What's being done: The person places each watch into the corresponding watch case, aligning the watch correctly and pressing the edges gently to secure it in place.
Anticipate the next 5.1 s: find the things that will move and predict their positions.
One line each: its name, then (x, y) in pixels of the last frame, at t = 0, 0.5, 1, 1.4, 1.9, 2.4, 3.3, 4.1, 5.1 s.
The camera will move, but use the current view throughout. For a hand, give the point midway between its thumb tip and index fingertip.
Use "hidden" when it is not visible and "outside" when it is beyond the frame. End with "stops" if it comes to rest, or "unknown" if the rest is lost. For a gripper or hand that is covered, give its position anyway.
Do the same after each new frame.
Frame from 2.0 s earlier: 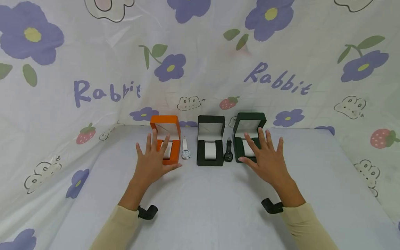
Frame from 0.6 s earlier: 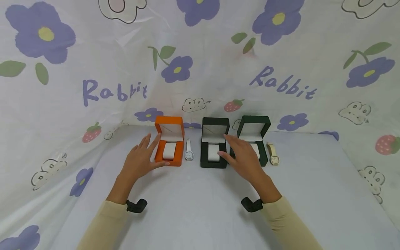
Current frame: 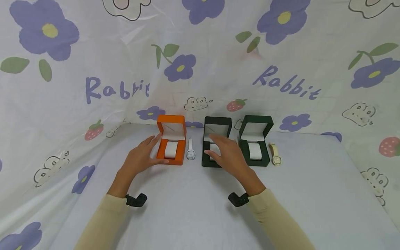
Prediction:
white wristwatch: (191, 154) (191, 154) (191, 154) (191, 154) (190, 152) (189, 152) (192, 148) (196, 147) (207, 147)
right hand: (210, 142) (201, 145) (196, 147) (195, 150) (194, 153) (195, 153) (194, 147) (197, 145) (206, 144)

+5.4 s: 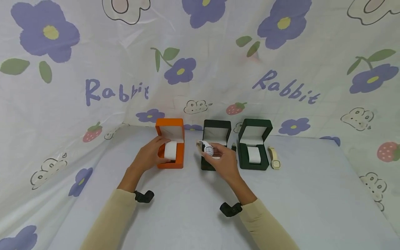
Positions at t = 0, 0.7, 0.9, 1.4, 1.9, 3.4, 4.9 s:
white wristwatch: (209, 150) (213, 150) (215, 150) (220, 150) (222, 149) (217, 153) (215, 153)
white watch cushion: (171, 151) (171, 148) (175, 147) (189, 150) (202, 153) (207, 155) (206, 154)
left hand: (176, 149) (177, 147) (180, 147) (192, 148) (204, 151) stops
right hand: (208, 147) (212, 148) (213, 148) (218, 146) (219, 146) (215, 150) (217, 151)

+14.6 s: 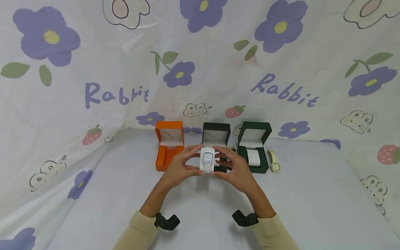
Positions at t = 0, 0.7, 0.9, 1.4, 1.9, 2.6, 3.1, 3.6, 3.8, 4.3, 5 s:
white wristwatch: (208, 158) (196, 155) (192, 156) (184, 153) (177, 148) (172, 148) (171, 149) (171, 148) (170, 148) (170, 150) (170, 152)
white watch cushion: (207, 160) (196, 159) (192, 159) (184, 156) (176, 152) (171, 152) (170, 153) stops
left hand: (206, 155) (197, 155) (193, 155) (187, 153) (178, 148) (174, 148) (174, 150) stops
right hand: (214, 157) (204, 156) (201, 156) (193, 154) (185, 148) (180, 148) (180, 149) stops

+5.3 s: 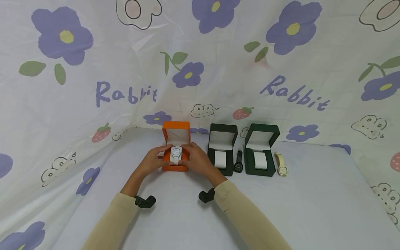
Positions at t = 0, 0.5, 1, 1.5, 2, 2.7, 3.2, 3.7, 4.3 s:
right hand: (186, 150) (194, 130) (192, 127) (192, 129) (189, 130) (185, 133) (185, 136) (185, 138) (185, 140)

